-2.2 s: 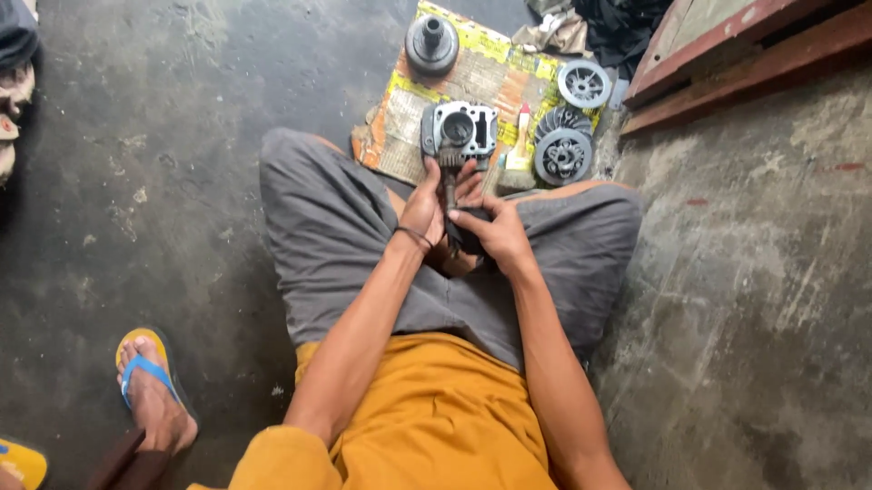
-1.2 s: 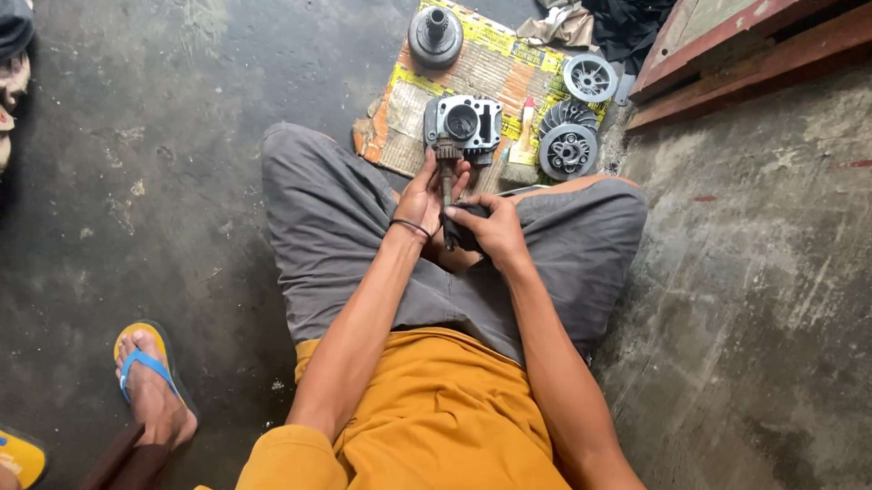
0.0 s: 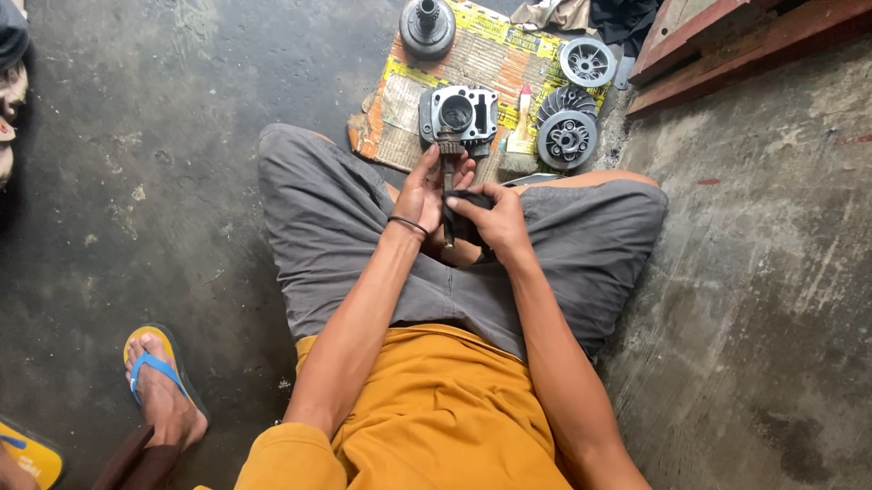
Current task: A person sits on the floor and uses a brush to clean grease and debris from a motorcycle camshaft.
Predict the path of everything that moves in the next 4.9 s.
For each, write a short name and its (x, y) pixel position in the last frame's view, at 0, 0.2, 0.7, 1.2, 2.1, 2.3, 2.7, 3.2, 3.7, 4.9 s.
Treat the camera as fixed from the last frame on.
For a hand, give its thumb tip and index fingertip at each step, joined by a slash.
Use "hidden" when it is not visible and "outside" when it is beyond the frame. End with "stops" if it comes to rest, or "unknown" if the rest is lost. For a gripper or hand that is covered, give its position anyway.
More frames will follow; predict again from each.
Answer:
black cleaning cloth: (469, 216) (468, 202) (471, 199) (470, 219) (469, 214) (468, 228) (468, 209) (463, 229) stops
left hand: (432, 145)/(442, 149) (433, 144)/(460, 150) (435, 144)/(461, 150) (435, 146)/(455, 154) (439, 150)/(466, 163) (432, 146)/(450, 156) (431, 146)/(453, 153) (410, 138)/(435, 147) (410, 141)/(435, 148) (403, 139)/(432, 149)
right hand: (449, 203)/(462, 196) (453, 183)/(462, 183) (449, 188)/(464, 175) (451, 210)/(459, 202) (449, 202)/(457, 194) (449, 224)/(454, 215) (447, 198)/(455, 189) (443, 230)/(449, 219) stops

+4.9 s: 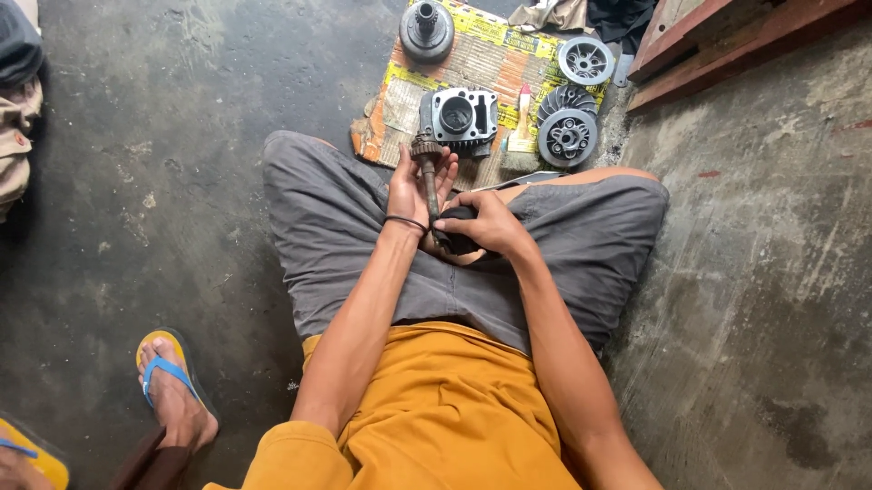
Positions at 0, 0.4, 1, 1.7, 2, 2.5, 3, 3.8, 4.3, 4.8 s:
metal shaft with gear: (431, 189) (437, 193) (446, 196) (447, 199) (442, 196) (444, 198) (445, 194) (452, 188) (449, 187) (442, 184)
black cleaning cloth: (458, 230) (463, 208) (469, 195) (468, 195) (465, 213) (465, 203) (464, 197) (467, 208) (467, 222) (467, 228)
left hand: (398, 139)/(427, 148) (408, 141)/(438, 153) (425, 143)/(452, 152) (429, 145)/(451, 152) (423, 144)/(448, 153) (425, 142)/(454, 146) (427, 139)/(463, 146) (440, 145)/(449, 144) (433, 147)/(452, 151) (414, 140)/(438, 142)
right hand: (439, 230)/(443, 218) (440, 201)/(447, 192) (456, 178)/(463, 174) (453, 179)/(459, 175) (443, 208)/(452, 200) (445, 197)/(456, 189) (445, 184)/(455, 178) (448, 194)/(463, 186) (451, 213)/(459, 196) (452, 224)/(460, 214)

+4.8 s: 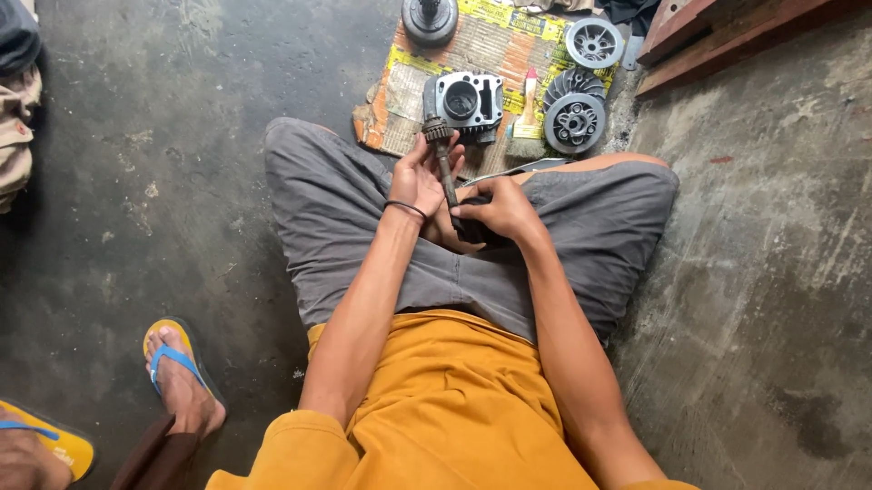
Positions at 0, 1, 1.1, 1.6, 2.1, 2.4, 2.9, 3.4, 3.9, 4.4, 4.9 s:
metal shaft with gear: (446, 174) (450, 175) (452, 175) (445, 180) (448, 182) (453, 182) (432, 169) (464, 151) (465, 158) (456, 160) (457, 154)
black cleaning cloth: (471, 219) (477, 200) (475, 199) (469, 201) (465, 215) (470, 206) (459, 222) (502, 190) (508, 178) (486, 207) (487, 183)
left hand: (418, 129)/(442, 131) (424, 131)/(450, 138) (425, 130)/(451, 138) (417, 133)/(437, 144) (420, 137)/(444, 143) (425, 135)/(453, 145) (399, 128)/(424, 130) (427, 134)/(434, 134) (430, 133)/(434, 140) (421, 132)/(436, 113) (424, 126)/(426, 127)
right hand: (456, 215)/(464, 205) (453, 194)/(462, 180) (455, 186)/(466, 177) (448, 189)/(463, 181) (448, 204)/(463, 196) (452, 188)/(468, 184) (442, 208)/(443, 210) (506, 149)/(499, 174) (515, 146)/(502, 156) (473, 164)/(475, 199) (467, 173)/(478, 166)

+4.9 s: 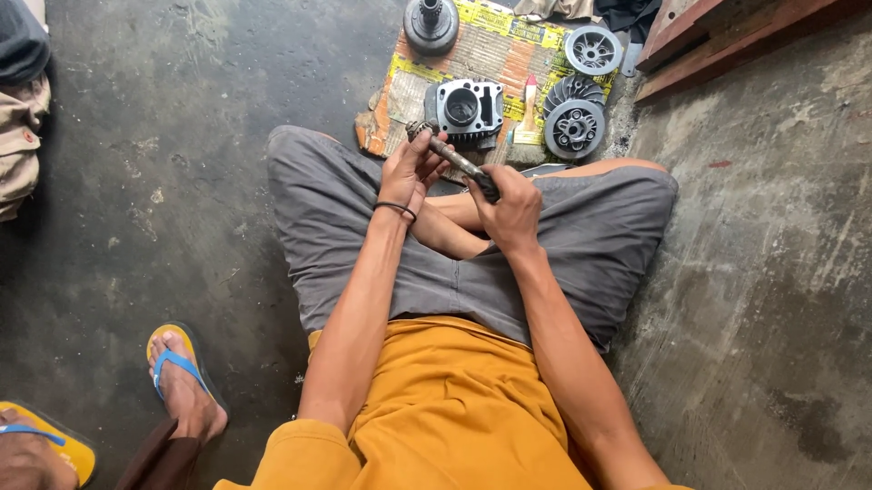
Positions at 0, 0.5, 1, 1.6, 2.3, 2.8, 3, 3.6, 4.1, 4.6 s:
metal shaft with gear: (458, 161) (454, 164) (457, 165) (476, 173) (488, 173) (491, 179) (491, 178) (485, 188) (488, 184) (484, 181)
black cleaning cloth: (488, 189) (487, 192) (490, 207) (521, 191) (508, 185) (527, 167) (496, 188) (500, 183) (502, 170) (501, 167)
left hand: (424, 134)/(426, 134) (425, 139)/(425, 128) (425, 139)/(428, 133) (440, 144)/(443, 158) (460, 178)/(477, 181) (463, 181)/(472, 187) (462, 184)/(470, 187) (460, 194)/(468, 194) (457, 189)/(468, 190) (456, 189)/(466, 187)
right hand: (467, 180)/(478, 172) (460, 189)/(467, 182) (484, 164)/(478, 192) (551, 144)/(505, 161) (510, 146)/(507, 150) (529, 138)/(544, 130) (492, 150)/(481, 163) (514, 149)/(501, 149) (515, 127)/(500, 139) (516, 130)/(511, 141)

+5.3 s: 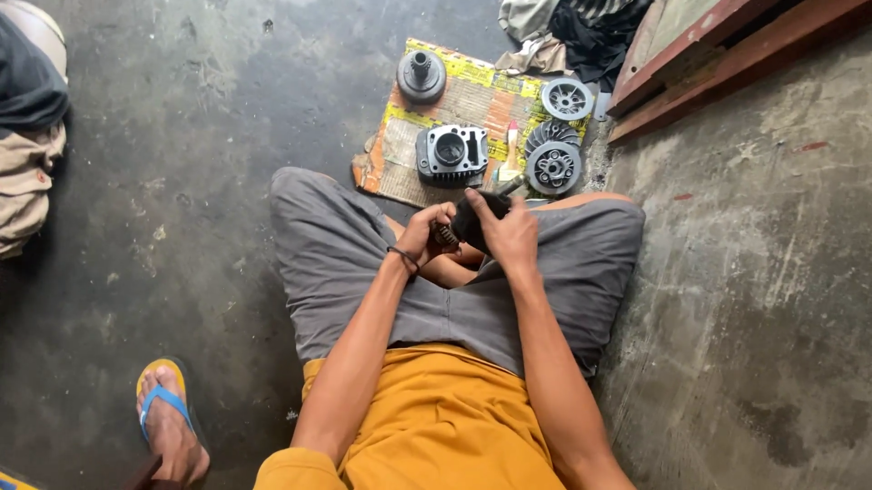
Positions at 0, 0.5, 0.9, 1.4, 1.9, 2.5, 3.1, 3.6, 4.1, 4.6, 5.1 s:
metal shaft with gear: (477, 212) (480, 211) (480, 209) (478, 214) (468, 211) (461, 215) (460, 202) (459, 206) (458, 206) (460, 208) (462, 195)
black cleaning cloth: (476, 219) (470, 217) (484, 204) (499, 200) (490, 205) (481, 214) (497, 201) (493, 219) (496, 228) (501, 221) (505, 196)
left hand: (446, 219)/(452, 219) (449, 217)/(454, 217) (447, 218)/(455, 217) (450, 218)/(457, 218) (436, 192)/(443, 214) (425, 185)/(429, 210) (427, 183)/(430, 206) (424, 187)/(427, 209) (424, 184)/(416, 210) (427, 183)/(422, 194) (440, 187)/(427, 208)
right hand: (463, 193)/(499, 209) (470, 203)/(474, 205) (497, 182)/(496, 178) (517, 176)/(507, 192) (513, 183)/(513, 185) (504, 191)/(497, 197) (515, 187)/(505, 193) (499, 191)/(507, 189) (503, 196)/(505, 195) (507, 196)/(506, 195) (540, 174)/(518, 179)

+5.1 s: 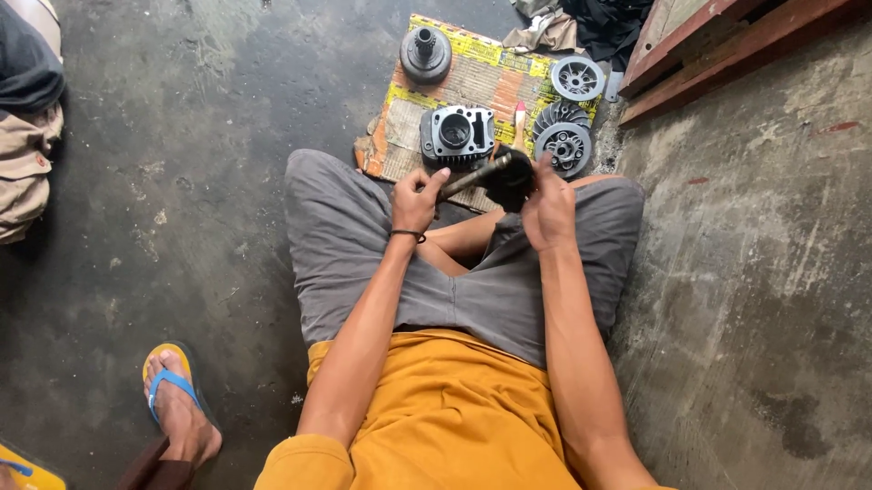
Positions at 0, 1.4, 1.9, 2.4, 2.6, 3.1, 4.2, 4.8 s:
metal shaft with gear: (466, 180) (521, 210) (522, 204) stops
black cleaning cloth: (510, 180) (524, 209) (522, 206) stops
left hand: (443, 172)/(430, 193) (492, 234)/(485, 198) (477, 194)/(480, 219) (481, 194)/(479, 205) (474, 189)/(475, 209) (492, 222)/(485, 176) (491, 224)/(485, 183) (472, 187)/(494, 181)
right hand: (546, 157)/(523, 162) (553, 164)/(557, 191) (547, 169)/(561, 196) (549, 169)/(562, 199) (552, 170)/(563, 201) (559, 170)/(570, 200) stops

